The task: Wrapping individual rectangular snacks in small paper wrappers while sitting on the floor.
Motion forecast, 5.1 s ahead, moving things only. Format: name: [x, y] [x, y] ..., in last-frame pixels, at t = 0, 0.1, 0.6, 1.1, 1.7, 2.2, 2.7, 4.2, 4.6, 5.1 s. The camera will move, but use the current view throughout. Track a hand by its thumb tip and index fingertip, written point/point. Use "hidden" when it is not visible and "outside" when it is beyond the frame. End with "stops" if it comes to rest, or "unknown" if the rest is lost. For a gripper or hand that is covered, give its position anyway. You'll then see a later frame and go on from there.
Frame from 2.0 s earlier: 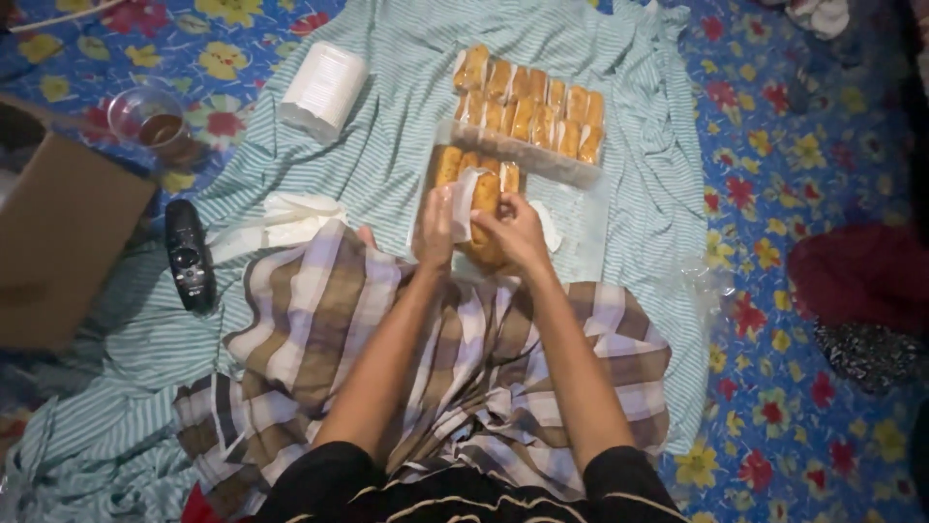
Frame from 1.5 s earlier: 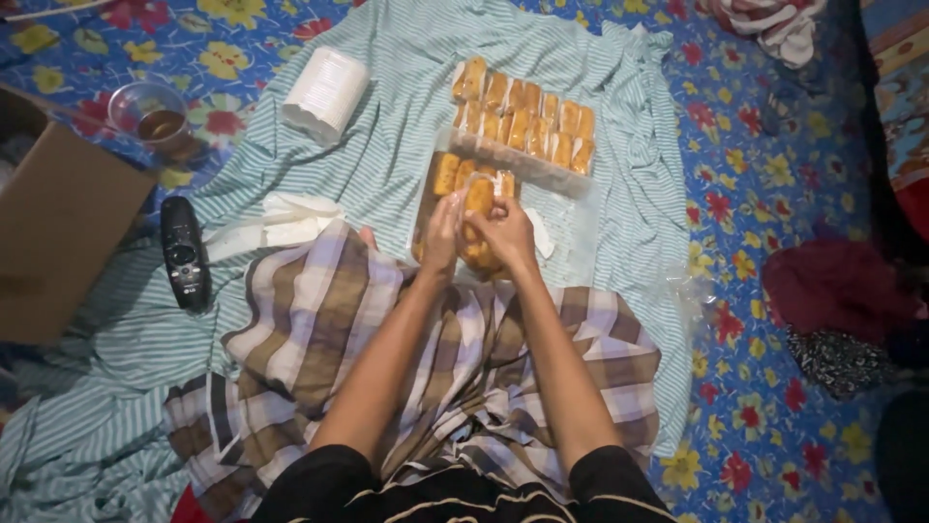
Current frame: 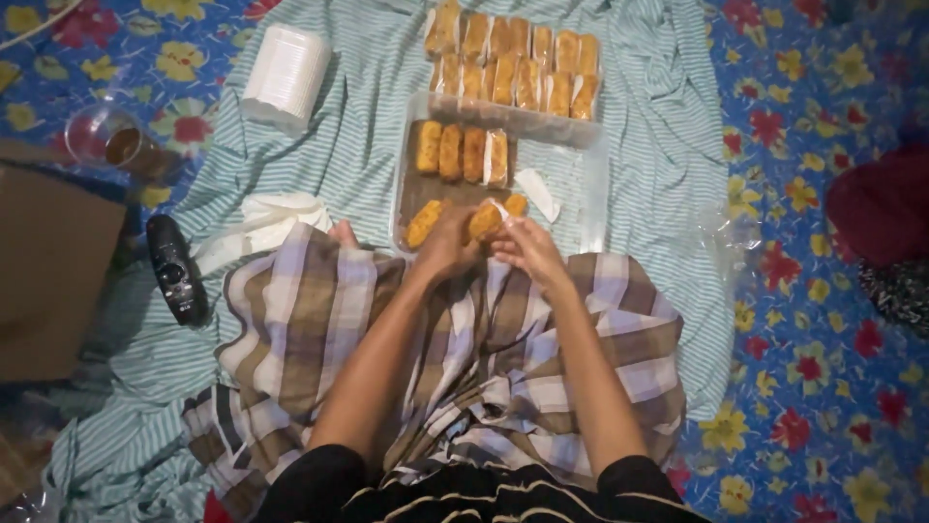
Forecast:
golden breaded snack: [486, 221] [480, 215] [476, 209] [497, 219] [508, 224] [500, 223] stops
white paper snack liner: [495, 215] [489, 207] [485, 202] [505, 219] [515, 225] [509, 223] [507, 226] [505, 239] stops
small clear plastic bag: hidden hidden hidden hidden hidden hidden [723, 241] [529, 222] [525, 229] [518, 228]
left hand: [479, 245]/[478, 211] [475, 240]/[473, 206] [470, 230]/[466, 199] [482, 236]/[488, 213] [500, 228]/[497, 222] [493, 251]/[490, 208] [504, 246]/[489, 207] [484, 226]/[477, 210] [477, 224]/[473, 215] [469, 215]/[469, 217]
right hand: [508, 220]/[509, 220] [523, 215]/[527, 211] [621, 206]/[626, 197] [648, 242]/[656, 236] [690, 253]/[718, 240] [723, 261]/[766, 255] [716, 247]/[737, 249] [567, 233]/[568, 230] [575, 227]/[575, 228] [573, 227]/[574, 227]

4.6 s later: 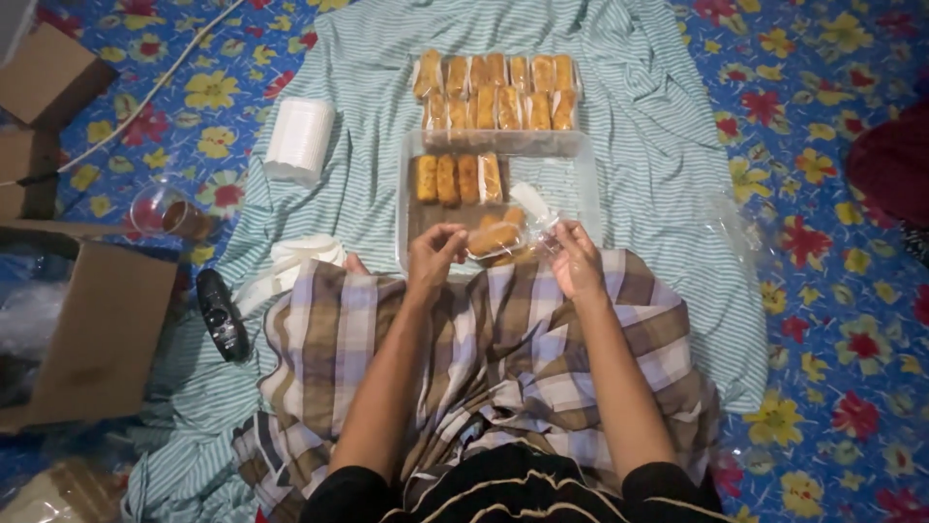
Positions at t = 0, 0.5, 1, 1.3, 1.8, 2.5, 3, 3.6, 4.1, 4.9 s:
small clear plastic bag: [512, 232] [505, 232] [500, 226] [497, 228] [498, 234] [497, 234] [506, 244] [527, 249] [542, 254] [542, 248]
left hand: [466, 234]/[463, 227] [457, 227]/[458, 229] [454, 222]/[456, 226] [453, 220]/[455, 225] [451, 220]/[452, 224] [449, 223]/[451, 218] [459, 224]/[459, 215] [493, 237]/[484, 221] [516, 272]/[521, 264] [513, 267]/[511, 261]
right hand: [561, 223]/[562, 224] [559, 224]/[560, 224] [553, 228]/[556, 225] [546, 234]/[549, 220] [539, 239]/[544, 223] [534, 241]/[538, 223] [602, 219]/[542, 213] [545, 224]/[520, 216] [596, 224]/[584, 208] [603, 225]/[587, 208]

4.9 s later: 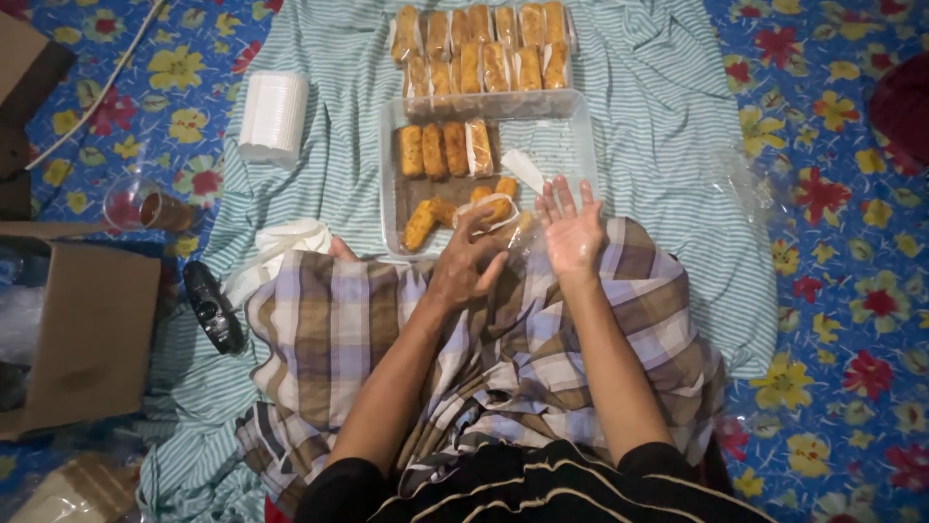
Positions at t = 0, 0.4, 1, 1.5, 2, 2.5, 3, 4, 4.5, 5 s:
small clear plastic bag: [539, 230] [538, 230] [542, 228] [538, 229] [541, 225] [547, 219] [544, 222] [552, 215] [552, 212] [558, 217]
left hand: [506, 254]/[504, 247] [505, 252]/[519, 238] [515, 258]/[518, 225] [508, 258]/[514, 250] [496, 255]/[516, 242] [504, 252]/[512, 240] [512, 259]/[514, 246] [516, 257]/[516, 239] [511, 258]/[511, 243] [493, 241]/[486, 227]
right hand: [607, 199]/[589, 181] [605, 198]/[585, 180] [601, 197]/[583, 178] [567, 197]/[551, 178] [574, 194]/[560, 177] [580, 192]/[561, 179] [564, 198]/[542, 184] [583, 191]/[555, 180] [566, 192]/[546, 191] [581, 199]/[563, 201]

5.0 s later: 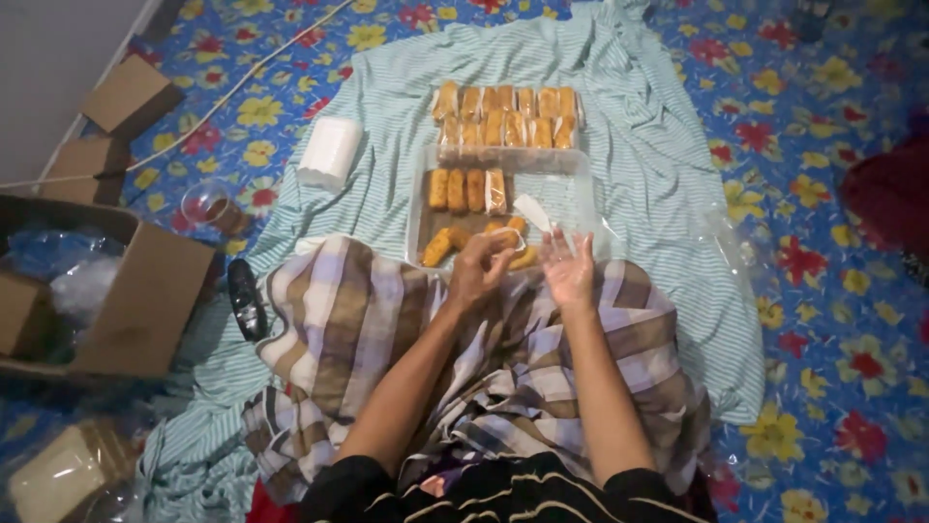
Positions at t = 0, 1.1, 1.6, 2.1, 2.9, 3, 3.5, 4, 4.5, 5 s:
golden breaded snack: [501, 238] [504, 237] [509, 241] [508, 247] [513, 259] [522, 264] [537, 264] [540, 261] [539, 258] [533, 242]
white paper snack liner: [507, 241] [507, 240] [514, 246] [513, 252] [518, 267] [526, 271] [540, 272] [544, 272] [545, 271] [546, 255]
small clear plastic bag: [572, 247] [589, 262] [585, 255] [583, 252] [583, 249] [583, 249] [578, 254] [575, 247] [566, 244] [553, 231]
left hand: [514, 252]/[509, 240] [503, 252]/[490, 220] [505, 266]/[498, 222] [496, 263]/[491, 244] [504, 283]/[499, 258] [512, 289]/[506, 264] [522, 284]/[522, 265] [540, 275]/[530, 257] [527, 283]/[520, 262] [523, 264]/[506, 244]
right hand: [593, 233]/[577, 234] [611, 249]/[592, 238] [603, 243]/[585, 231] [605, 241]/[583, 227] [612, 237]/[588, 226] [612, 237]/[588, 226] [601, 239]/[577, 228] [554, 246]/[558, 228] [553, 244]/[562, 225] [524, 249]/[543, 218]

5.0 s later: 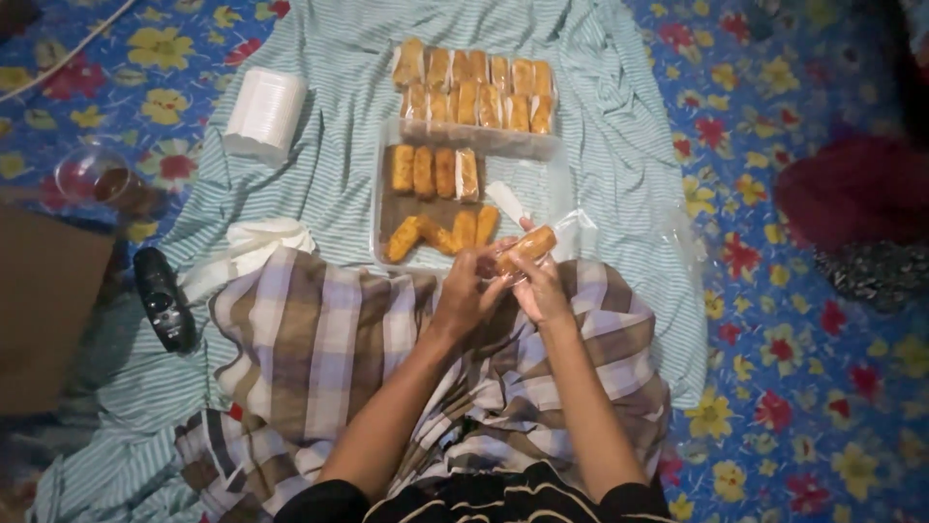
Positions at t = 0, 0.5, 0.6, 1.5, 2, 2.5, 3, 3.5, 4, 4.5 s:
golden breaded snack: [525, 250] [521, 240] [521, 240] [518, 241] [522, 236] [533, 234] [522, 273] [516, 272] stops
white paper snack liner: [528, 260] [527, 251] [527, 250] [523, 251] [516, 232] [524, 232] [521, 249] [518, 264] stops
small clear plastic bag: [544, 238] [537, 228] [540, 226] [526, 233] [514, 247] [519, 256] [516, 269] [516, 271] [515, 270] [522, 277]
left hand: [517, 274]/[501, 253] [511, 275]/[497, 254] [508, 276]/[496, 258] [492, 269]/[473, 250] [492, 264]/[480, 250] [507, 289]/[497, 266] [506, 262]/[496, 229] [499, 251]/[498, 251] [490, 244]/[489, 248] [493, 243]/[482, 256]
right hand: [509, 255]/[525, 220] [570, 224]/[545, 192] [558, 219]/[554, 187] [518, 229]/[528, 196] [498, 248]/[511, 218] [510, 250]/[518, 223] [530, 305]/[521, 286] [526, 299]/[512, 257] [540, 267]/[548, 268] [541, 266]/[551, 275]

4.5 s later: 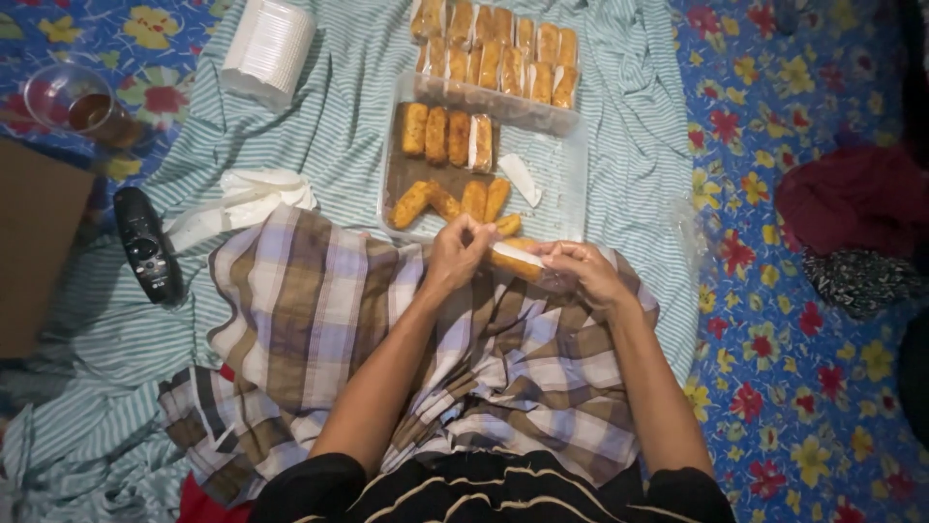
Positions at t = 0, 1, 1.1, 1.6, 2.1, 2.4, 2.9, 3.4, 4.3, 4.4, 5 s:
golden breaded snack: [515, 263] [516, 256] [516, 253] [505, 260] [497, 248] [487, 240] [510, 268] [503, 247] [550, 231] [551, 230] [537, 233]
white paper snack liner: [517, 254] [523, 248] [522, 246] [513, 251] [502, 241] [491, 233] [507, 260] [498, 274] [541, 232] [542, 231] [530, 231]
small clear plastic bag: [524, 266] [527, 266] [526, 264] [520, 271] [510, 258] [500, 248] [511, 273] [502, 268] [535, 239] [535, 240] [524, 244]
left hand: [498, 228]/[485, 240] [486, 239]/[485, 213] [495, 257]/[498, 212] [508, 284]/[513, 238] [501, 272]/[499, 230] [493, 266]/[489, 229] [508, 287]/[514, 243] [499, 256]/[494, 222] [492, 246]/[487, 235] [499, 256]/[494, 240] [503, 264]/[512, 246]
right hand: [545, 256]/[554, 266] [555, 261]/[560, 269] [554, 260]/[559, 267] [544, 263]/[547, 269] [555, 255]/[562, 283] [579, 266]/[582, 291] [529, 254]/[515, 233] [503, 269]/[491, 248] [536, 260]/[552, 221] [535, 262]/[553, 222] [517, 264]/[536, 228]

